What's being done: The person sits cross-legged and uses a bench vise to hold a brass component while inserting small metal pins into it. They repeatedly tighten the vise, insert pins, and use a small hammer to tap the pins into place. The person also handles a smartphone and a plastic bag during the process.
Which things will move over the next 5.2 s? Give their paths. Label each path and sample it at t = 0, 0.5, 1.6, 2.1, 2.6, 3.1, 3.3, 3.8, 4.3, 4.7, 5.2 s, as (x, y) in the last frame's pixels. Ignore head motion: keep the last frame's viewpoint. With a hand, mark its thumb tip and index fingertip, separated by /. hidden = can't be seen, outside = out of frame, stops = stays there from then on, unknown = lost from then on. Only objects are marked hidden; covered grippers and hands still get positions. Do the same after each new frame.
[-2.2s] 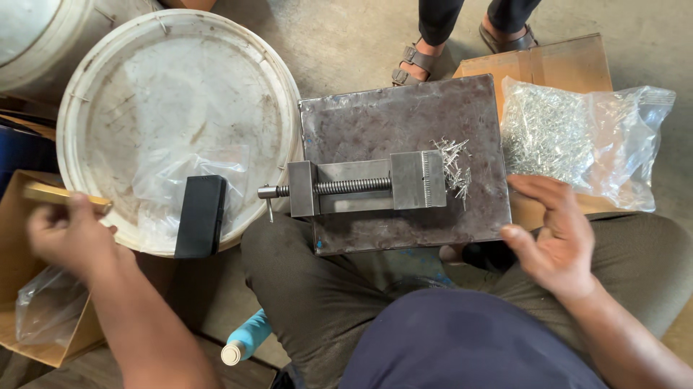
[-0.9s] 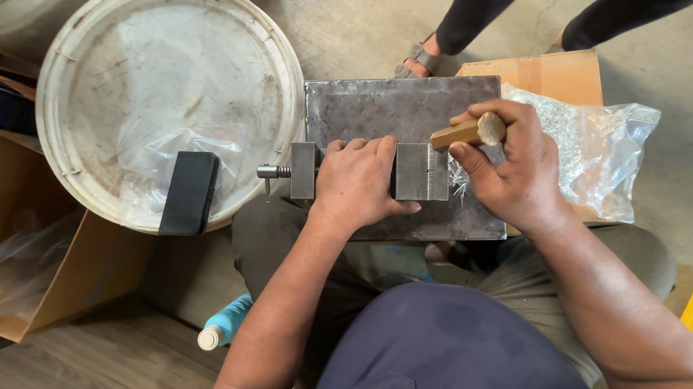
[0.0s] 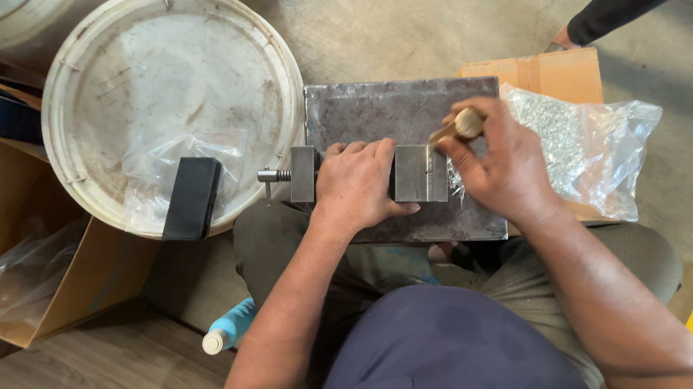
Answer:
brass hexagonal bar: (457, 129) (448, 156) (462, 183) (458, 166) (446, 168) (460, 149) (453, 150) (455, 153) (498, 198) (479, 198) (475, 205)
left hand: (410, 213)/(386, 158) (409, 211)/(385, 156) (409, 209)/(386, 154) (411, 210)/(385, 148) (411, 210)/(385, 149) (409, 212)/(384, 150) (409, 208)/(382, 153) (411, 212)/(387, 146) (433, 156)/(408, 123) (430, 118)/(412, 120) (433, 123)/(415, 123)
right hand: (442, 144)/(463, 109) (436, 171)/(459, 137) (445, 198)/(466, 168) (444, 184)/(467, 149) (435, 182)/(451, 150) (439, 163)/(462, 129) (437, 167)/(459, 129) (439, 170)/(453, 135) (504, 194)/(503, 175) (480, 197)/(474, 177) (472, 211)/(468, 187)

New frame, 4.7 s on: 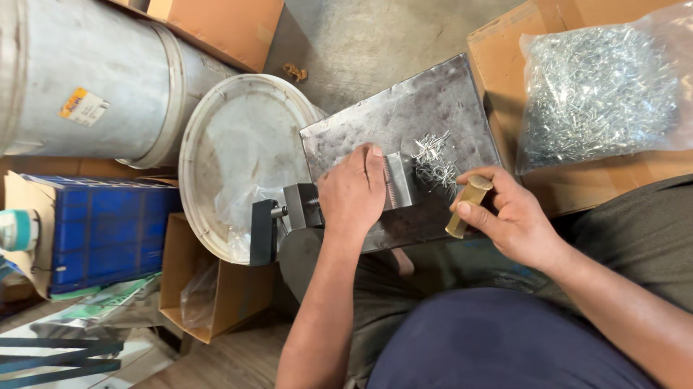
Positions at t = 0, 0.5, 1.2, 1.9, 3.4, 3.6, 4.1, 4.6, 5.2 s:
brass hexagonal bar: (468, 205) (463, 217) (460, 220) (458, 217) (382, 159) (384, 144) (382, 150) (423, 98) (358, 172)
left hand: (373, 149)/(373, 149) (381, 152)/(378, 151) (381, 157)/(372, 151) (379, 157)/(369, 149) (354, 175)/(347, 156) (355, 175)/(347, 156) (355, 175)/(348, 156) (360, 176)/(350, 161) (248, 238)/(237, 229)
right hand: (464, 206)/(461, 182) (458, 222)/(457, 194) (457, 225)/(456, 196) (455, 225)/(453, 195) (364, 176)/(363, 145) (363, 163)/(365, 130) (366, 168)/(367, 133) (411, 124)/(413, 79) (349, 166)/(344, 133)

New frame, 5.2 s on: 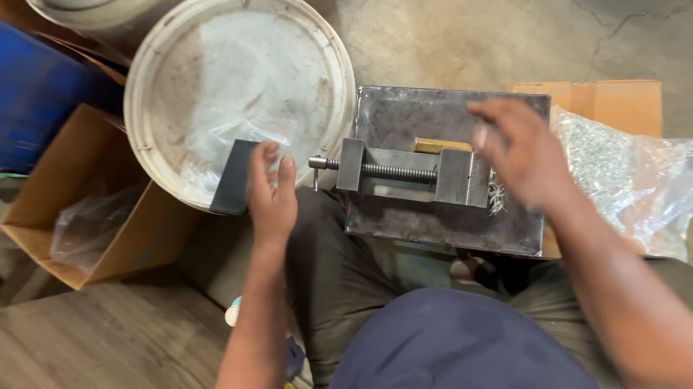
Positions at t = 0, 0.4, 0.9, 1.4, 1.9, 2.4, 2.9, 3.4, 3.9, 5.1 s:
steel vise with screw handle: (409, 174) (417, 177) (418, 171) (424, 175) (412, 174) (409, 182) (423, 184) (428, 177) (431, 173) (432, 181)
left hand: (289, 161)/(274, 144) (324, 161)/(331, 160) (333, 151)/(334, 149) (339, 149)/(346, 160) (333, 141)/(338, 145) (281, 143)/(306, 138) (305, 138)/(313, 149) (352, 122)/(355, 151) (326, 151)/(345, 157) (459, 219)/(492, 224)
right hand: (469, 140)/(472, 107) (453, 211)/(483, 152) (456, 205)/(487, 153) (456, 204)/(486, 154) (445, 213)/(476, 150) (429, 211)/(452, 150) (441, 211)/(465, 153) (483, 242)/(536, 156) (498, 246)/(536, 178) (485, 224)/(501, 151)

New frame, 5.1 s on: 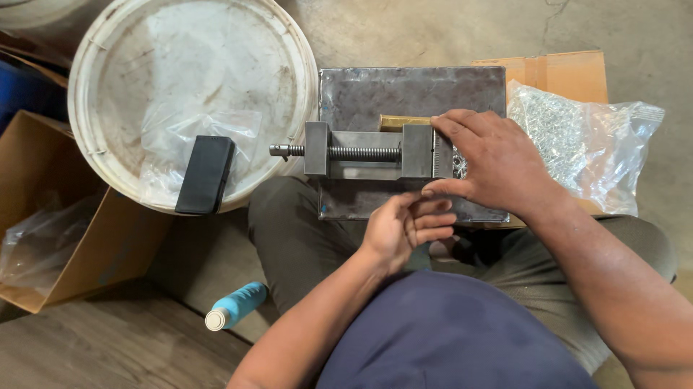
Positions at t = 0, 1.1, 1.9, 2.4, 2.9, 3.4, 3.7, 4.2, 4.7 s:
black smartphone: (205, 175) (205, 175) (205, 175) (205, 175) (205, 175) (243, 138) (249, 136) (245, 138) (245, 140)
small clear plastic bag: (195, 150) (195, 150) (195, 150) (195, 150) (195, 150) (195, 150) (195, 150) (195, 150) (202, 132)
bunch of small metal pins: (434, 152) (412, 198) (257, 208) (164, 220) (165, 248) (171, 236) (173, 220) (200, 191) (195, 170)
left hand: (406, 192)/(437, 195) (409, 179)/(429, 179) (278, 161)/(291, 170) (168, 186)/(185, 193) (176, 222)/(193, 227) (196, 204)/(210, 211) (199, 187)/(210, 195) (224, 162)/(229, 163) (207, 158)/(216, 142)
right hand: (429, 193)/(438, 119) (470, 220)/(476, 197) (495, 184)/(486, 180) (461, 194)/(451, 188) (197, 186)/(221, 158) (257, 141)/(259, 114) (263, 138)/(260, 112) (229, 154)/(238, 152) (229, 148)/(240, 149)

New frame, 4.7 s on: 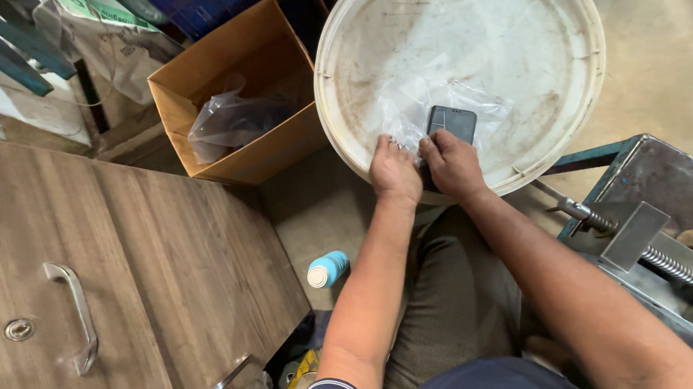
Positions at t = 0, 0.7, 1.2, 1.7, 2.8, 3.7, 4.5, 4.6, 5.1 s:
black smartphone: (447, 143) (448, 147) (458, 127) (513, 72) (345, 127) (367, 129) stops
small clear plastic bag: (433, 117) (432, 125) (416, 119) (414, 109) (430, 115) (456, 121) (466, 124) (467, 122) (466, 104)
left hand: (384, 135)/(398, 124) (385, 156)/(374, 139) (397, 155)/(403, 142) (426, 161)/(416, 123) (344, 134)/(321, 109) (453, 138)/(454, 131) (451, 163)/(447, 158) (440, 146)/(435, 147) (502, 158)/(506, 150)
right hand: (423, 140)/(427, 146) (437, 139)/(446, 135) (457, 133)/(491, 106) (540, 86)/(578, 51) (407, 279)/(400, 259) (496, 104)/(497, 85) (517, 106)/(507, 99) (511, 110)/(502, 103) (518, 107)/(519, 91)

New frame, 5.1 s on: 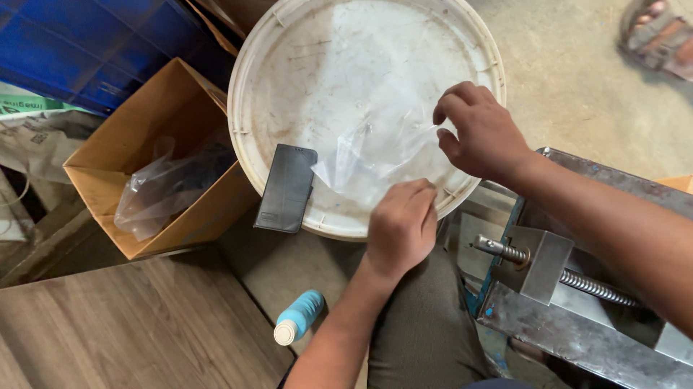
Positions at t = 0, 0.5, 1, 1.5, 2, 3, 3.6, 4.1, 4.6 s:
small clear plastic bag: (379, 153) (380, 151) (401, 153) (379, 160) (430, 180) (430, 180) (430, 180) (430, 180) (416, 117)
single metal pin: hidden hidden hidden hidden hidden hidden outside (647, 374) (692, 361)
left hand: (430, 202)/(432, 194) (430, 214)/(420, 195) (401, 199)/(394, 182) (396, 206)/(391, 177) (377, 231)/(361, 206) (551, 385)/(538, 370) outside (354, 207)/(319, 179) (388, 175)/(388, 172)
right hand: (443, 136)/(440, 120) (431, 189)/(412, 171) (439, 198)/(406, 175) (429, 177)/(411, 147) outside (673, 332)/(671, 318) outside outside outside

